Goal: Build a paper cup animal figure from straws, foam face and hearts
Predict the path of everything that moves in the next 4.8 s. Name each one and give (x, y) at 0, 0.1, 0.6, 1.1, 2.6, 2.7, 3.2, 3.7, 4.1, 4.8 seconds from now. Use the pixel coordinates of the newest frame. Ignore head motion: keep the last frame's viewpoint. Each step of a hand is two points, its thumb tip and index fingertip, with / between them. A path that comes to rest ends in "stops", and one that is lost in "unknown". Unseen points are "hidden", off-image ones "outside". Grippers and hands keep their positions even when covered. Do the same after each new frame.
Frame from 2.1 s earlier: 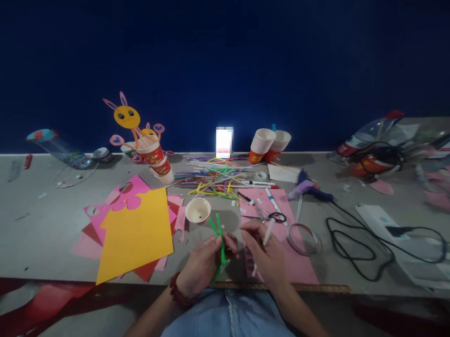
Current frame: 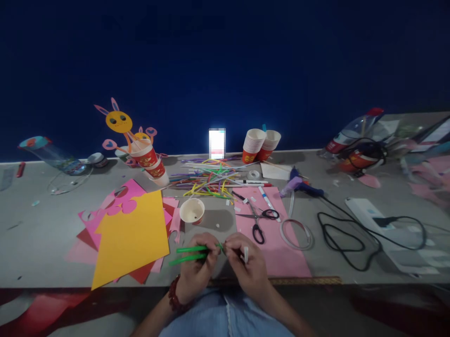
green straw: (198, 248) (197, 248) (226, 227) (229, 233) (227, 232) (223, 232) (225, 232) (233, 234) (229, 237) (215, 223)
green straw: (191, 258) (190, 258) (201, 258) (203, 246) (202, 242) (202, 242) (205, 241) (206, 248) (203, 254) (194, 241)
white straw: (246, 255) (247, 248) (251, 256) (240, 252) (275, 254) (291, 256) (312, 270) (253, 246) (252, 249) (269, 256)
left hand: (215, 246)/(213, 250) (215, 247)/(211, 251) (221, 250)/(223, 253) (221, 243)/(222, 249) (220, 241)/(218, 254) (219, 239)/(218, 252) (221, 239)/(222, 248) (225, 244)/(227, 255) (221, 245)/(223, 254) (214, 232)/(215, 238)
right hand: (230, 248)/(226, 257) (228, 246)/(227, 256) (230, 247)/(225, 252) (229, 245)/(221, 246) (250, 250)/(244, 252) (262, 255)/(258, 255) (289, 267)/(305, 282) (232, 245)/(229, 248) (228, 245)/(226, 247) (245, 268)/(253, 274)

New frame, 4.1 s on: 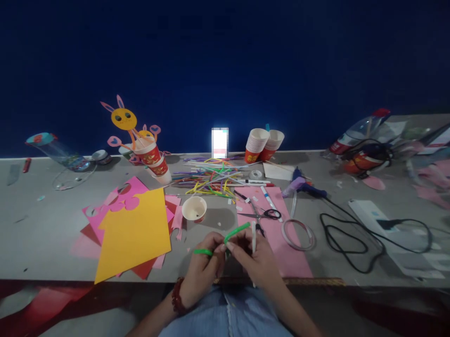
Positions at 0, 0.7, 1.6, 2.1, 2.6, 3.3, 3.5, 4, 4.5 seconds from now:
green straw: (231, 235) (218, 221) (237, 241) (223, 249) (218, 253) (222, 248) (222, 247) (223, 245) (224, 243)
green straw: (205, 252) (196, 238) (209, 256) (214, 255) (210, 259) (209, 255) (210, 251) (210, 250) (209, 247)
white straw: (254, 248) (270, 255) (256, 250) (254, 256) (249, 258) (248, 256) (250, 257) (248, 257) (246, 256)
left hand: (223, 243)/(225, 252) (216, 230)/(217, 236) (231, 249)/(231, 251) (228, 250)/(229, 248) (224, 252)/(227, 259) (225, 247)/(224, 255) (223, 248)/(222, 251) (223, 246)/(223, 252) (217, 242)/(221, 246)
right hand: (231, 243)/(228, 245) (247, 266)/(255, 273) (232, 236)/(234, 243) (232, 242)/(230, 244) (231, 243)/(227, 246) (230, 242)/(228, 245) (228, 247)/(226, 244) (229, 240)/(229, 249) (229, 240)/(229, 246)

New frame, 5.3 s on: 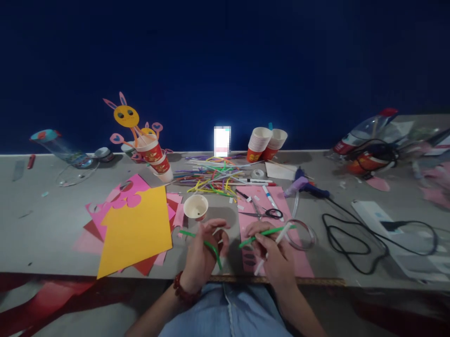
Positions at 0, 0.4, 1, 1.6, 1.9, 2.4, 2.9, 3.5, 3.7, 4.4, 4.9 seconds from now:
green straw: (266, 233) (232, 253) (241, 254) (245, 258) (246, 258) (246, 253) (242, 252) (247, 249) (244, 249) (247, 251) (246, 247)
white straw: (271, 247) (234, 249) (240, 257) (242, 264) (243, 264) (244, 257) (240, 256) (247, 252) (243, 251) (247, 254) (248, 249)
left hand: (202, 221)/(224, 223) (197, 221)/(227, 221) (223, 249)/(224, 248) (223, 253)/(222, 256) (222, 252)/(221, 257) (220, 245)/(223, 250) (223, 247)/(223, 256) (218, 241)/(221, 246) (218, 243)/(222, 246) (223, 248)/(220, 255) (216, 240)/(218, 249)
right hand: (251, 233)/(250, 238) (216, 258)/(220, 259) (226, 255)/(229, 264) (229, 262)/(229, 267) (229, 262)/(229, 268) (228, 257)/(229, 263) (225, 258)/(230, 265) (225, 258)/(230, 266) (226, 256)/(229, 265) (225, 258)/(232, 270) (228, 252)/(234, 266)

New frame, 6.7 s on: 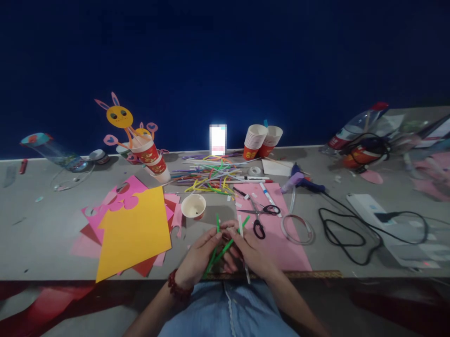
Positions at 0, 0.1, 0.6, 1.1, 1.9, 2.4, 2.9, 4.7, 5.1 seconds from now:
green straw: (229, 245) (228, 250) (224, 245) (226, 257) (224, 247) (227, 249) (227, 257) (232, 264) (229, 269)
green straw: (214, 249) (217, 253) (218, 258) (220, 257) (220, 248) (222, 251) (225, 254) (224, 261) (223, 262)
white straw: (245, 251) (243, 249) (249, 246) (247, 239) (248, 242) (232, 241) (230, 251) (229, 261) (228, 264)
left hand: (226, 235)/(233, 232) (230, 239)/(237, 239) (230, 240)/(236, 237) (229, 239)/(236, 240) (230, 234)/(231, 244) (232, 236)/(234, 243) (236, 245)/(240, 256) (236, 248)/(244, 261) (236, 253)/(243, 276)
right hand: (228, 229)/(219, 226) (226, 229)/(216, 227) (232, 227)/(231, 236) (224, 229)/(221, 235) (242, 212)/(228, 220) (227, 224)/(219, 218) (229, 231)/(230, 234) (228, 233)/(233, 238) (227, 234)/(231, 241)

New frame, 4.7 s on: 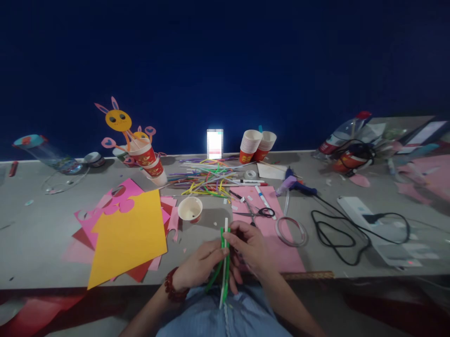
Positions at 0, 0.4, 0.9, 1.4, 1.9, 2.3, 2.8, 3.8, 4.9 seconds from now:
green straw: (227, 265) (224, 270) (222, 266) (222, 265) (222, 259) (226, 252) (226, 253) (224, 257) (224, 263)
green straw: (219, 262) (219, 263) (218, 263) (217, 263) (218, 257) (224, 250) (224, 251) (220, 257) (215, 261)
white straw: (224, 262) (223, 265) (222, 262) (220, 264) (221, 258) (227, 251) (226, 252) (224, 254) (220, 261)
left hand: (232, 249)/(239, 261) (231, 254)/(238, 276) (230, 248)/(237, 255) (232, 244)/(236, 250) (226, 237)/(238, 242) (224, 244)/(236, 252) (228, 241)/(234, 243) (232, 244)/(223, 247) (228, 239)/(233, 246)
right hand: (223, 234)/(229, 239) (223, 236)/(227, 243) (224, 235)/(231, 242) (225, 233)/(233, 238) (228, 226)/(234, 232) (237, 220)/(242, 225) (234, 222)/(238, 228) (229, 227)/(231, 230) (228, 229)/(226, 204)

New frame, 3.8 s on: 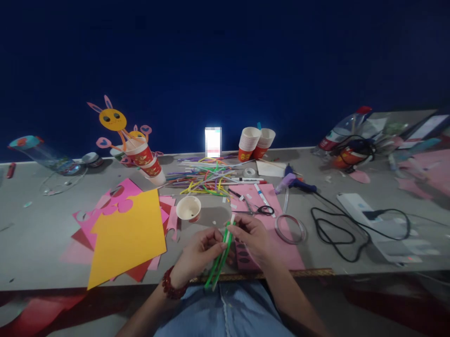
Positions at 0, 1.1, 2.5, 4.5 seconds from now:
green straw: (222, 256) (223, 262) (223, 261) (214, 223)
green straw: (218, 256) (213, 260) (218, 261) (212, 222)
white straw: (223, 254) (218, 260) (221, 259) (217, 213)
left hand: (230, 243)/(221, 246) (226, 238)/(232, 245) (229, 237)/(232, 249) (218, 221)/(223, 218)
right hand: (228, 226)/(230, 229) (226, 228)/(224, 203) (217, 229)/(220, 238) (241, 227)/(235, 222)

